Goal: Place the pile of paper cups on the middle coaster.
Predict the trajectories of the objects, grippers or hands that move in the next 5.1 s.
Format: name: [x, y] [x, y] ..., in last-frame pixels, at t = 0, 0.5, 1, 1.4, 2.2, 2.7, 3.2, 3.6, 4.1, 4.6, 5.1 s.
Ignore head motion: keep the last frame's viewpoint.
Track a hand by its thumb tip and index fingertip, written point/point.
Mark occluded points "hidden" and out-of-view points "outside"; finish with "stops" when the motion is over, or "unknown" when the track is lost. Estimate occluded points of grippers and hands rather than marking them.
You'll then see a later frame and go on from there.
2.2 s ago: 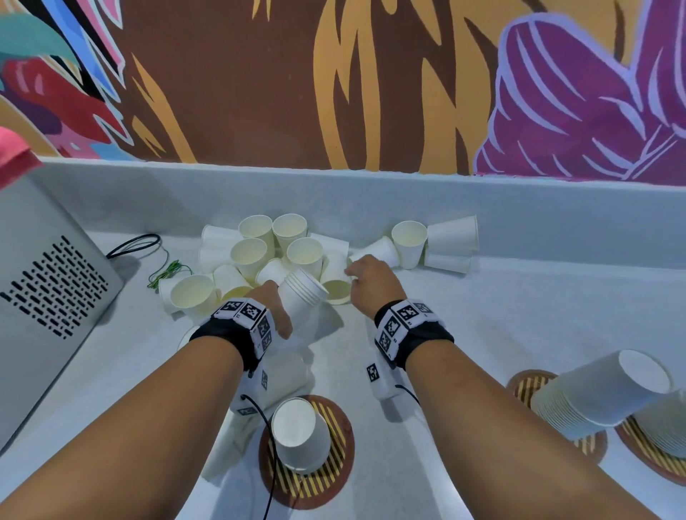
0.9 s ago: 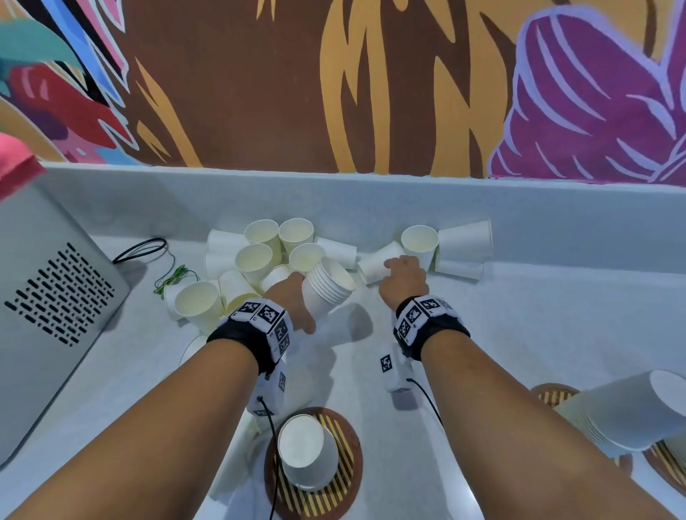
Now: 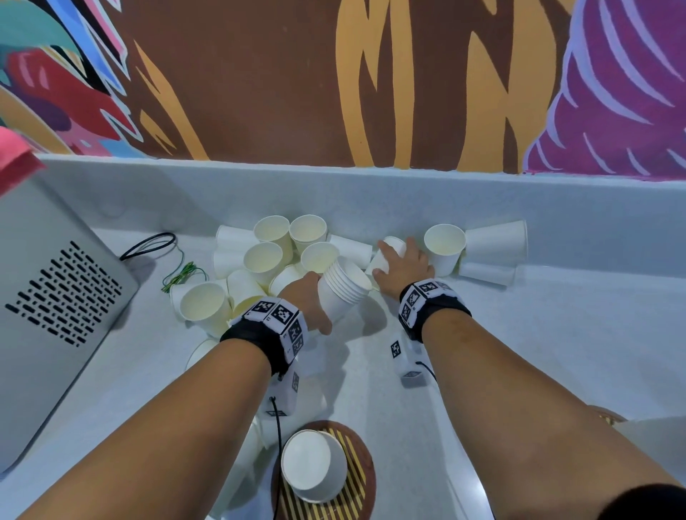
stack of white paper cups: [342, 287] [340, 293] [352, 285] [349, 286] [371, 281] [363, 281] [365, 276] [362, 278] [359, 278] [347, 279] [345, 315]
white paper cup: [444, 248] [444, 248] [447, 241] [412, 246] hidden hidden hidden hidden hidden hidden hidden
white paper cup: [497, 242] [497, 242] [497, 242] [497, 242] [494, 237] [433, 228] hidden hidden hidden hidden hidden
white paper cup: [488, 273] [488, 273] [488, 273] [488, 273] hidden hidden [475, 259] [470, 263] [376, 253] hidden hidden
left hand: [333, 331]/[320, 288] [338, 339]/[318, 302] [346, 333]/[328, 293] [343, 335]/[326, 293] [362, 331]/[347, 291] [357, 331]/[338, 290] [355, 326]/[337, 287] [352, 330]/[334, 288] [348, 326]/[330, 285] [339, 325]/[323, 273] [320, 351]/[321, 291]
right hand: [377, 270]/[381, 243] [410, 233]/[401, 208] [428, 263]/[418, 253] [427, 256]/[414, 248] [481, 256]/[481, 238] [460, 239]/[445, 228] [471, 269]/[465, 252] [461, 281]/[459, 267] [402, 246]/[385, 229] [372, 271]/[373, 227] [363, 350]/[382, 275]

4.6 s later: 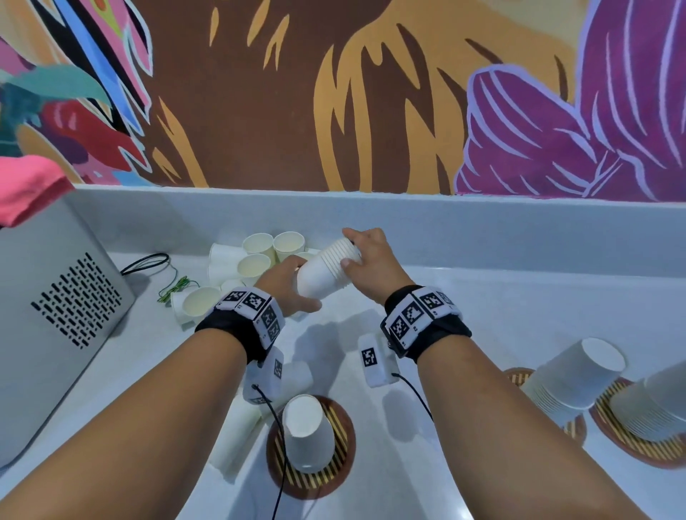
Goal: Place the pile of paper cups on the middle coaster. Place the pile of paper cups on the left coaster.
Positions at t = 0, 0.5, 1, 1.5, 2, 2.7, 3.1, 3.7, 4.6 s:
stack of white paper cups: [327, 269] [326, 291] [313, 345] [297, 391] [290, 416] [323, 421] [415, 408] [477, 376] [477, 367]
short stack of white paper cups: [308, 432] [308, 432] [308, 432] [308, 432] [308, 432] [326, 439] [400, 431] [453, 404] [453, 400]
round striped wooden coaster: [311, 448] [311, 448] [311, 448] [311, 448] [311, 448] [324, 460] [396, 449] [448, 422] [451, 412]
left hand: [322, 305]/[307, 268] [308, 320]/[307, 276] [305, 343]/[283, 298] [314, 390]/[278, 335] [304, 422]/[277, 367] [330, 468]/[316, 413] [412, 456]/[392, 403] [468, 420]/[446, 376] [449, 424]/[422, 388]
right hand: [346, 259]/[345, 229] [341, 311]/[353, 257] [323, 390]/[339, 328] [290, 442]/[308, 392] [283, 464]/[300, 419] [316, 475]/[339, 421] [399, 461]/[422, 410] [464, 428]/[478, 387] [482, 423]/[487, 423]

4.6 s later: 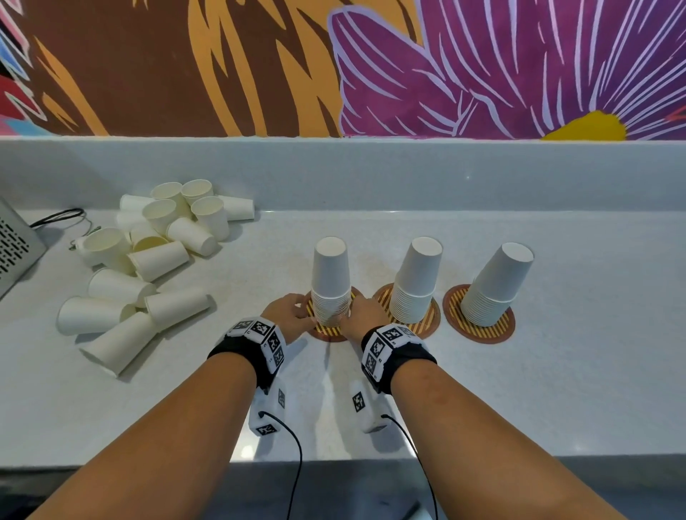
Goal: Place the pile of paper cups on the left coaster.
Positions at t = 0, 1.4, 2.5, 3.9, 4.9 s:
stack of white paper cups: [91, 316] hidden [99, 311] [71, 279] [84, 283]
white paper cup: [120, 343] [120, 343] [120, 343] [120, 343] [70, 241]
left hand: [316, 320]/[302, 298] [88, 315]/[96, 297] [96, 304]/[63, 293] [87, 293]/[55, 251] [97, 302]/[67, 261]
right hand: [342, 316]/[348, 317] [139, 311]/[142, 307] [167, 310]/[161, 292] [129, 309]/[106, 295] [66, 275]/[108, 227]

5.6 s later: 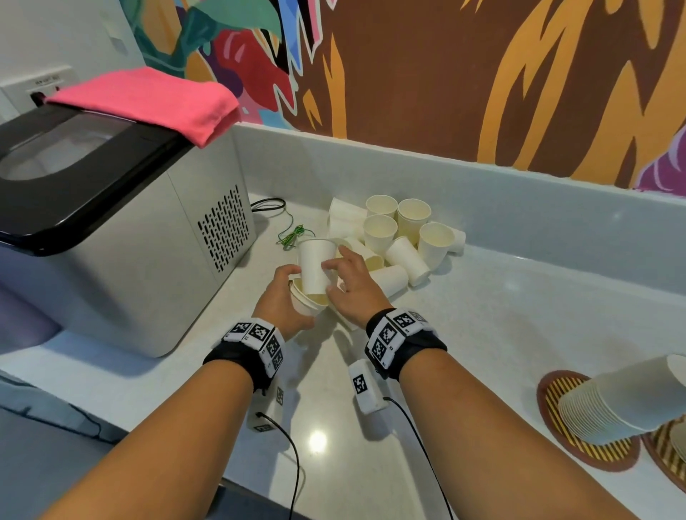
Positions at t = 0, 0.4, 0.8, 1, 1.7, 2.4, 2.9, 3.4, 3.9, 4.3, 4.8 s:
stack of white paper cups: [308, 298] [307, 300] [310, 303] [308, 293] [303, 298] [315, 306] [344, 293] [350, 299] [352, 300] [357, 283] [340, 281]
white paper cup: [317, 266] [320, 271] [312, 273] [310, 280] hidden hidden hidden hidden hidden hidden hidden
white paper cup: [347, 315] [347, 315] [347, 315] [347, 315] [332, 293] [346, 272] hidden hidden hidden hidden hidden
white paper cup: [389, 281] [389, 281] [389, 281] [389, 281] [389, 281] [389, 281] [389, 281] [408, 295] [411, 280] [385, 266] hidden
white paper cup: [367, 257] [367, 257] [367, 257] [367, 257] [367, 257] [367, 257] [367, 257] [367, 257] [367, 257] [370, 250] [375, 242]
left hand: [313, 323]/[298, 273] [308, 326]/[301, 276] [318, 323]/[298, 267] [315, 320]/[295, 274] [307, 328]/[293, 272] [318, 336]/[301, 279] [350, 326]/[329, 268] [354, 333]/[334, 276] [348, 333]/[342, 282] [349, 316]/[355, 257] [338, 316]/[331, 244]
right hand: [329, 286]/[322, 267] [329, 275]/[334, 235] [328, 270]/[327, 275] [329, 279]/[318, 283] [339, 304]/[326, 276] [356, 249]/[348, 249] [393, 266]/[390, 269] [415, 282]/[409, 274] [428, 263]/[425, 264] [400, 253]/[395, 251] [411, 226]/[397, 212]

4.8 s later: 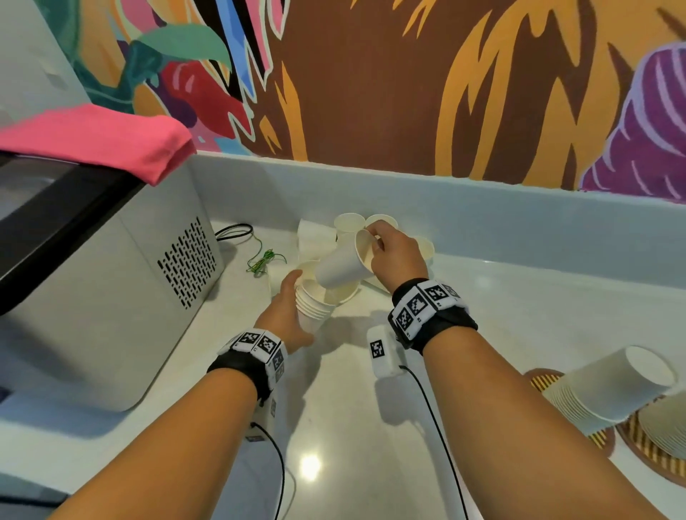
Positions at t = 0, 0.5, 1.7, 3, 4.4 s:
stack of white paper cups: [314, 306] [317, 301] [300, 286] [348, 278] [330, 294]
white paper cup: [345, 262] [337, 274] hidden hidden hidden
white paper cup: [384, 272] [384, 272] [384, 272] [384, 272] [371, 282]
left hand: [315, 342]/[301, 270] [316, 333]/[306, 267] [303, 323]/[282, 284] [349, 314]/[333, 268] [326, 326]/[311, 283]
right hand: [378, 245]/[363, 232] [364, 255]/[349, 246] [335, 262]/[320, 260] [407, 260]/[398, 249] [381, 307]/[387, 280]

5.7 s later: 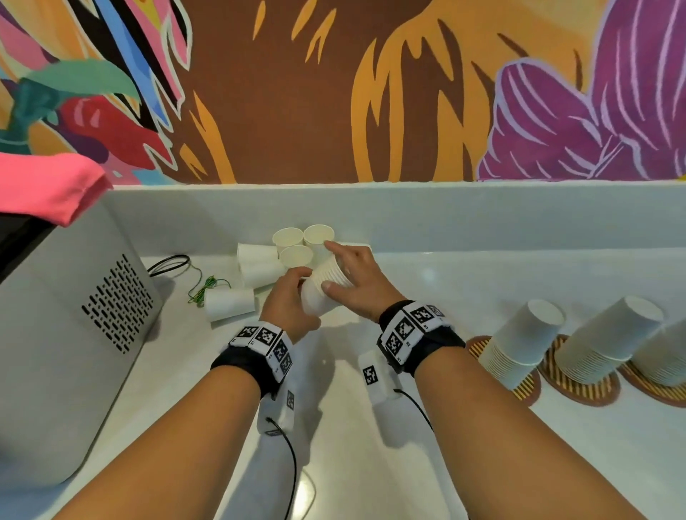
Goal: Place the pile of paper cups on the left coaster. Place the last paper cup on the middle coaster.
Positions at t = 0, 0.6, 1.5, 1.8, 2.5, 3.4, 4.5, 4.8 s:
stack of white paper cups: [324, 286] [392, 285] [567, 271] [670, 260] outside [644, 306] stops
left hand: [321, 323]/[311, 276] [373, 311]/[355, 266] [568, 265]/[503, 234] outside/[616, 232] outside/[665, 259] [640, 330]/[609, 286] [536, 400]/[539, 402] [446, 393]/[439, 382]
right hand: [324, 281]/[327, 241] [409, 301]/[414, 251] [575, 318]/[593, 255] [652, 312]/[661, 269] [664, 330]/[680, 295] [618, 347]/[616, 306] [584, 397]/[600, 413] [498, 395]/[497, 405]

